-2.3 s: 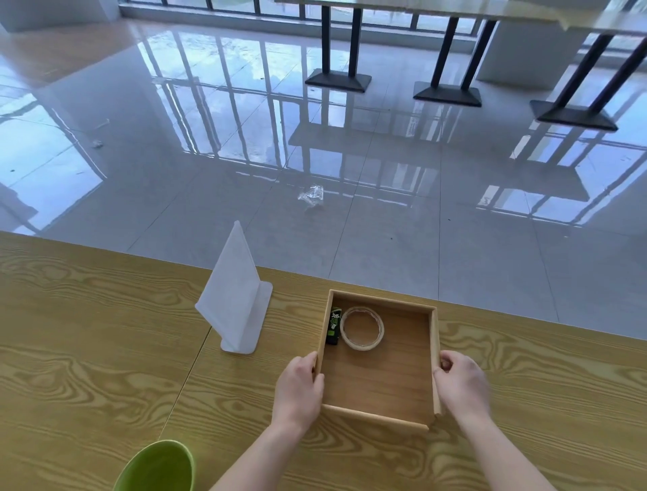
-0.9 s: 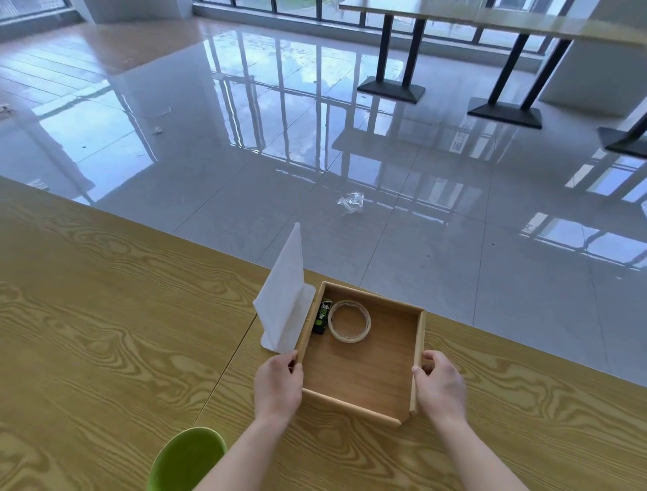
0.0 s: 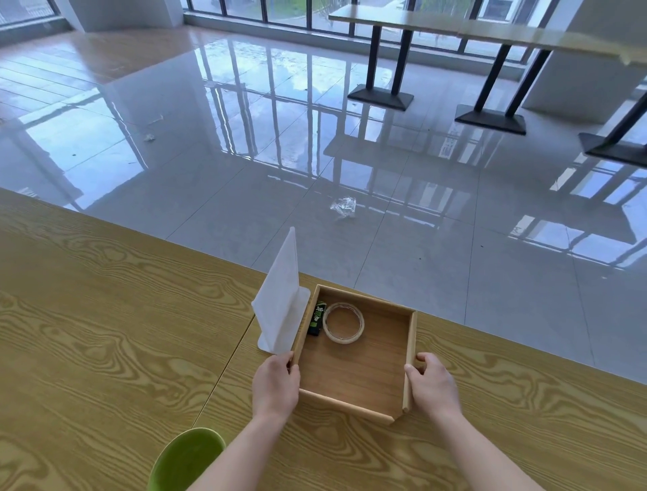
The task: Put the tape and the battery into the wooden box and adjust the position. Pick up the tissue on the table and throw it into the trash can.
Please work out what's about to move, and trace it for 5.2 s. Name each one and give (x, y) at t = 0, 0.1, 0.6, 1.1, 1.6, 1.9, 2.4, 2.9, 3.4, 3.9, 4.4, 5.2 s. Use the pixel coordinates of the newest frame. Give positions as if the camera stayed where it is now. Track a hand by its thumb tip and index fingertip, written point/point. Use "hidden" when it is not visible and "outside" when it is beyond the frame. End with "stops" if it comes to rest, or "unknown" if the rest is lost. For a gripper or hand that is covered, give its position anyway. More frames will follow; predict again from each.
left hand: (294, 362)/(295, 355) (295, 363)/(295, 362) (322, 371)/(313, 339) (378, 401)/(374, 360) (461, 453)/(473, 402) outside/(564, 477) outside outside outside outside outside outside
right hand: (408, 363)/(417, 354) (407, 361)/(418, 354) (420, 382)/(429, 371) (461, 420)/(472, 400) outside/(559, 466) outside outside outside outside outside outside outside

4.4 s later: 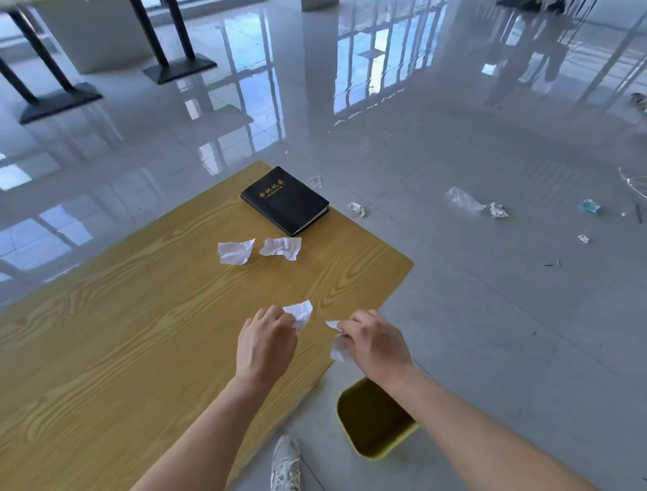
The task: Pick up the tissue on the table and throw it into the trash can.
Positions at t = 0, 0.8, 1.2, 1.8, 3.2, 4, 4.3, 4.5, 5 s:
crumpled white tissue: (298, 314) (371, 417) (365, 425) (370, 413) hidden hidden hidden hidden hidden
crumpled white tissue: (339, 342) (414, 423) (403, 435) (396, 415) hidden hidden hidden hidden hidden
left hand: (286, 332)/(288, 335) (367, 426)/(366, 423) (361, 429)/(361, 426) (364, 414)/(365, 415) (386, 422)/(383, 424) (369, 408)/(359, 389) (317, 391)/(304, 367) (282, 358)/(270, 335) (228, 290)/(224, 278)
right hand: (344, 337)/(340, 331) (415, 412)/(411, 404) (408, 422)/(407, 425) (398, 403)/(401, 407) (413, 412)/(414, 398) (418, 381)/(417, 349) (380, 354)/(375, 319) (342, 323)/(339, 292) (280, 269)/(285, 251)

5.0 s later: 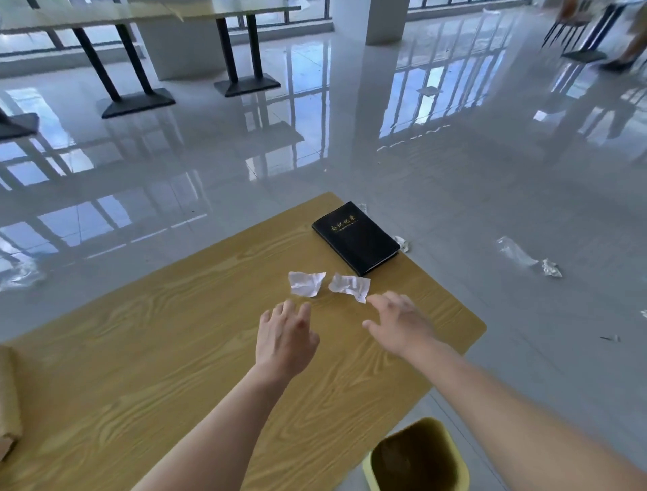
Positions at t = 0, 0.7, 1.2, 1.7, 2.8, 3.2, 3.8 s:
crumpled white tissue: (306, 283) (310, 280) (318, 289) (335, 286) (486, 382) (505, 429) (431, 467)
crumpled white tissue: (350, 286) (338, 282) (342, 289) (359, 286) (521, 386) (538, 428) (469, 464)
left hand: (310, 330)/(305, 315) (304, 287)/(305, 283) (306, 293)/(314, 291) (322, 287)/(322, 300) (474, 389)/(471, 398) (497, 430)/(494, 433) (426, 469)/(423, 469)
right hand: (364, 317)/(368, 297) (341, 287)/(340, 278) (358, 290)/(352, 292) (372, 288)/(366, 289) (546, 400)/(547, 412) (563, 445)/(560, 455) (483, 477)/outside

